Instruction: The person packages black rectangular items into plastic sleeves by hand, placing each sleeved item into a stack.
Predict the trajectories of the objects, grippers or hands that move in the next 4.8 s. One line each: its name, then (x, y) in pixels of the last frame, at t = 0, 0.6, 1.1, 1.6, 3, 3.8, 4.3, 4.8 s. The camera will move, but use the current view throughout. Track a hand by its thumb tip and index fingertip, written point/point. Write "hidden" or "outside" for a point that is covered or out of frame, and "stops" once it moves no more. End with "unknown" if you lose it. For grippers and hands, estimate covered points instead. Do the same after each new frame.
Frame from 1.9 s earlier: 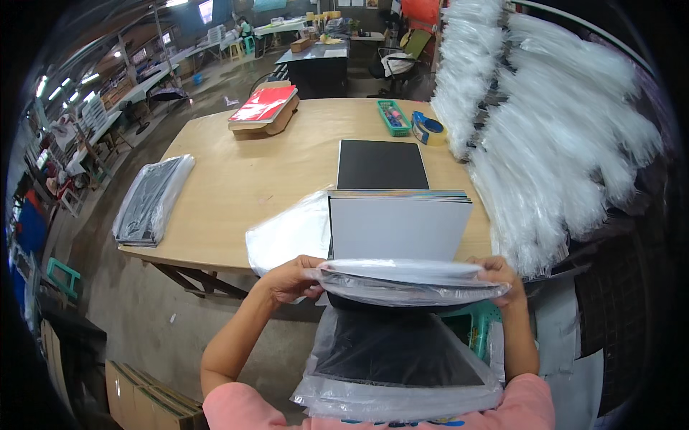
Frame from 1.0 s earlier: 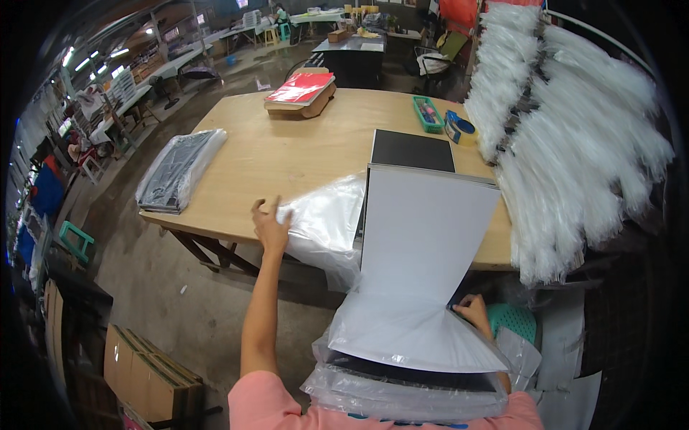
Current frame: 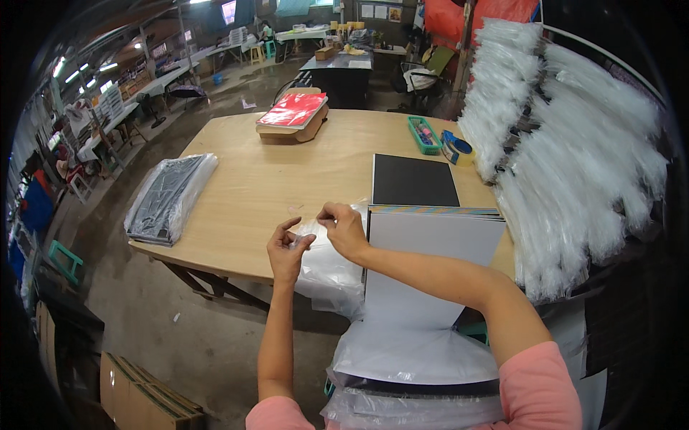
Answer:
black and white rectangular board: (428, 256) (428, 256) (428, 256) (440, 289) (430, 366) stops
clear plastic sleeve: (332, 263) (369, 323) (444, 308) (460, 270) (431, 366) stops
clear plastic sleeve: hidden hidden hidden hidden (330, 256) (326, 262) (338, 311) (392, 345)
left hand: (313, 235)/(301, 225) (280, 299)/(302, 323) (366, 297)/(377, 270) (373, 274)/(382, 271) (294, 248)/(288, 238) (310, 227)/(299, 209) (329, 328)/(334, 338) (345, 349)/(362, 351)
right hand: (324, 217)/(324, 216) (477, 343)/(462, 344) (514, 301)/(510, 304) (524, 265)/(523, 242) (445, 300)/(450, 289) (314, 219)/(313, 220) (342, 312)/(353, 321) (494, 355)/(467, 363)

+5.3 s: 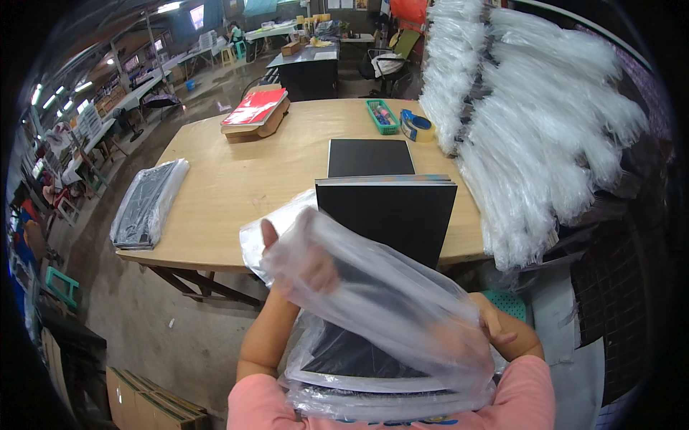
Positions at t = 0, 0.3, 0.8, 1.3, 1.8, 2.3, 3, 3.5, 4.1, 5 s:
black and white rectangular board: (385, 228) (385, 228) (387, 270) (394, 312) (400, 335) (383, 335) stops
clear plastic sleeve: (382, 301) (398, 251) (385, 258) (394, 312) (399, 332) (381, 333) stops
black and white rectangular board: hidden hidden (384, 235) (384, 235) (384, 235) (384, 235) (384, 235) (384, 235) (384, 235) (396, 312)
clear plastic sleeve: hidden hidden hidden hidden (286, 246) (285, 257) (284, 252) (329, 286) (392, 226) (396, 313)
left hand: (257, 222)/(305, 229) (331, 245)/(327, 229) (316, 255)/(321, 256) (323, 297)/(324, 301) (255, 251)/(250, 252) (262, 237)/(246, 219) (267, 228)/(262, 224) (269, 296)/(281, 314) (325, 221)/(323, 200) (330, 300)/(333, 307)
right hand: (487, 332)/(469, 334) (469, 244)/(466, 247) (469, 248)/(466, 242) (436, 311)/(436, 312) (433, 307)/(445, 299) (281, 233)/(272, 215) (272, 204)/(269, 202) (429, 305)/(415, 314) (467, 229)/(467, 216) (442, 308)/(439, 309)

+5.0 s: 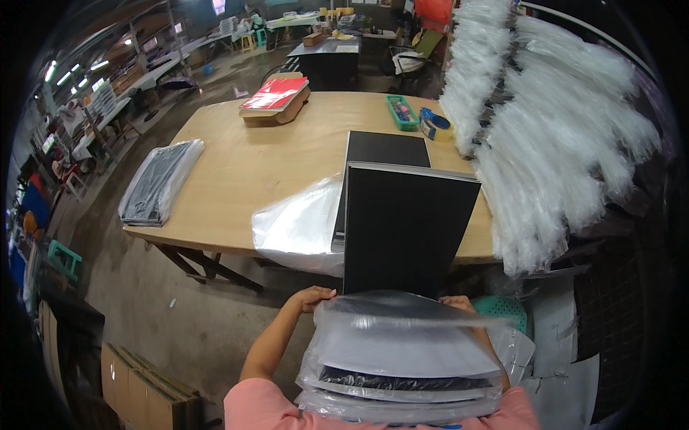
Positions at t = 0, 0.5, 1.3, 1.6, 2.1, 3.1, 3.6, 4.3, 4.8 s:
black and white rectangular board: (401, 307) (393, 328) stops
clear plastic sleeve: (401, 309) (390, 327) stops
black and white rectangular board: (405, 230) (405, 230) (405, 230) (405, 230) (405, 230) (405, 230) (405, 230) (405, 230) (399, 278)
clear plastic sleeve: hidden (295, 226) (298, 228) (299, 225) (290, 231) (292, 228) (294, 276) (406, 217) (404, 272)
left hand: (336, 291)/(338, 298) (258, 226)/(255, 220) (275, 200)/(266, 194) (278, 252)/(275, 257) (264, 219)/(260, 207) (259, 193)/(272, 200) (249, 263)/(266, 266) (336, 206)/(338, 180) (325, 258)/(330, 263)
right hand: (446, 308)/(443, 309) (446, 299)/(453, 296) (287, 187)/(287, 184) (290, 182)/(289, 179) (285, 183)/(286, 183) (293, 184)/(292, 182) (405, 302)/(392, 308) (476, 218)/(475, 215) (477, 274)/(473, 277)

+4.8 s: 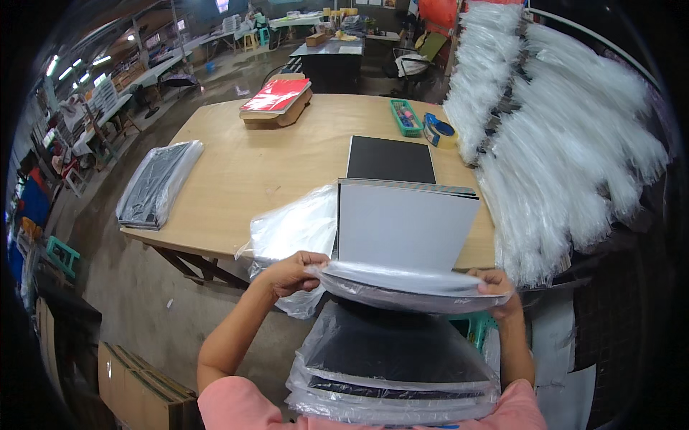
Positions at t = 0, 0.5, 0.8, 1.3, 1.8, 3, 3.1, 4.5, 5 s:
black and white rectangular board: (401, 290) (400, 330) (404, 334) (406, 378) (406, 378) (406, 378) (406, 378) (406, 378) hidden
clear plastic sleeve: (407, 286) (399, 332) (401, 333) (406, 378) (406, 378) (406, 378) (406, 378) (406, 378) hidden
black and white rectangular board: (403, 228) (403, 228) (403, 228) (403, 228) (403, 228) (403, 228) (403, 228) (404, 331) (393, 333)
clear plastic sleeve: hidden (288, 278) (294, 277) (295, 263) (286, 268) (426, 310) (394, 304) (404, 331) (392, 332)
left hand: (327, 269)/(331, 274) (327, 305)/(320, 300) (278, 290)/(257, 278) (267, 250)/(254, 250) (268, 245)/(271, 236) (343, 296)/(367, 308) (324, 276)/(352, 292) (339, 294)/(338, 300) (258, 235)/(256, 229)
right hand: (480, 289)/(476, 291) (434, 315)/(434, 315) (437, 312)/(447, 308) (283, 257)/(270, 237) (276, 223)/(276, 220) (500, 342)/(479, 347) (502, 342)/(481, 347) (446, 319)/(443, 319) (446, 310)/(454, 305)

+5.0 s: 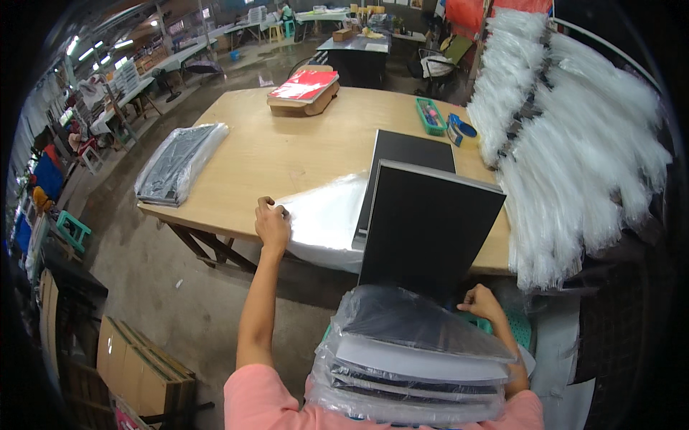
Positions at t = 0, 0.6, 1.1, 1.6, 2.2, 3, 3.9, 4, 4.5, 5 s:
black and white rectangular board: (426, 230) (426, 230) (426, 230) (426, 230) (426, 230) (426, 230) (429, 261) (429, 281) (425, 327) (421, 321)
clear plastic sleeve: (321, 217) (329, 211) (318, 204) (316, 205) (317, 250) (442, 248) (431, 263) (430, 282) (426, 325) (421, 321)
left hand: (283, 216)/(281, 210) (300, 193)/(297, 180) (288, 192)/(275, 188) (306, 186)/(299, 175) (309, 269)/(317, 282) (359, 235)/(356, 232) (358, 268)/(363, 272) (361, 273)/(365, 274) (371, 280)/(367, 281) (345, 281)/(343, 275)
right hand: (459, 308)/(467, 305) (321, 195)/(318, 187) (328, 175)/(326, 173) (325, 178)/(320, 177) (317, 250)/(324, 259) (509, 273)/(503, 275) (480, 294)/(474, 278) (476, 303)/(469, 289) (464, 321)/(460, 316) (449, 309)/(451, 304)

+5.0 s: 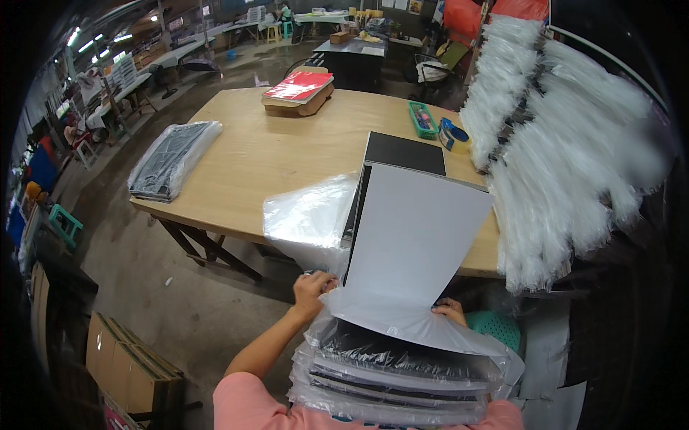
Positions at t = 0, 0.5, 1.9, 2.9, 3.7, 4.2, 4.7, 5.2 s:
black and white rectangular board: (415, 236) (415, 236) (415, 236) (415, 236) (416, 246) (416, 288) (412, 321) (404, 312)
clear plastic sleeve: hidden (317, 222) (306, 233) (394, 271) (432, 216) (419, 288) (412, 321) (404, 312)
clear plastic sleeve: hidden hidden hidden (315, 193) (315, 193) (315, 193) (312, 212) (308, 193)
left hand: (331, 280)/(329, 274) (287, 208)/(281, 199) (295, 193)/(286, 174) (324, 244)/(354, 247) (359, 205)/(367, 194) (338, 271)/(340, 278) (286, 222)/(284, 221) (284, 193)/(284, 193)
right hand: (436, 309)/(438, 304) (420, 261)/(424, 250) (303, 186)/(302, 184) (476, 288)/(456, 292) (502, 220)/(501, 213) (464, 301)/(458, 299) (441, 311)/(441, 312) (362, 223)/(357, 206)

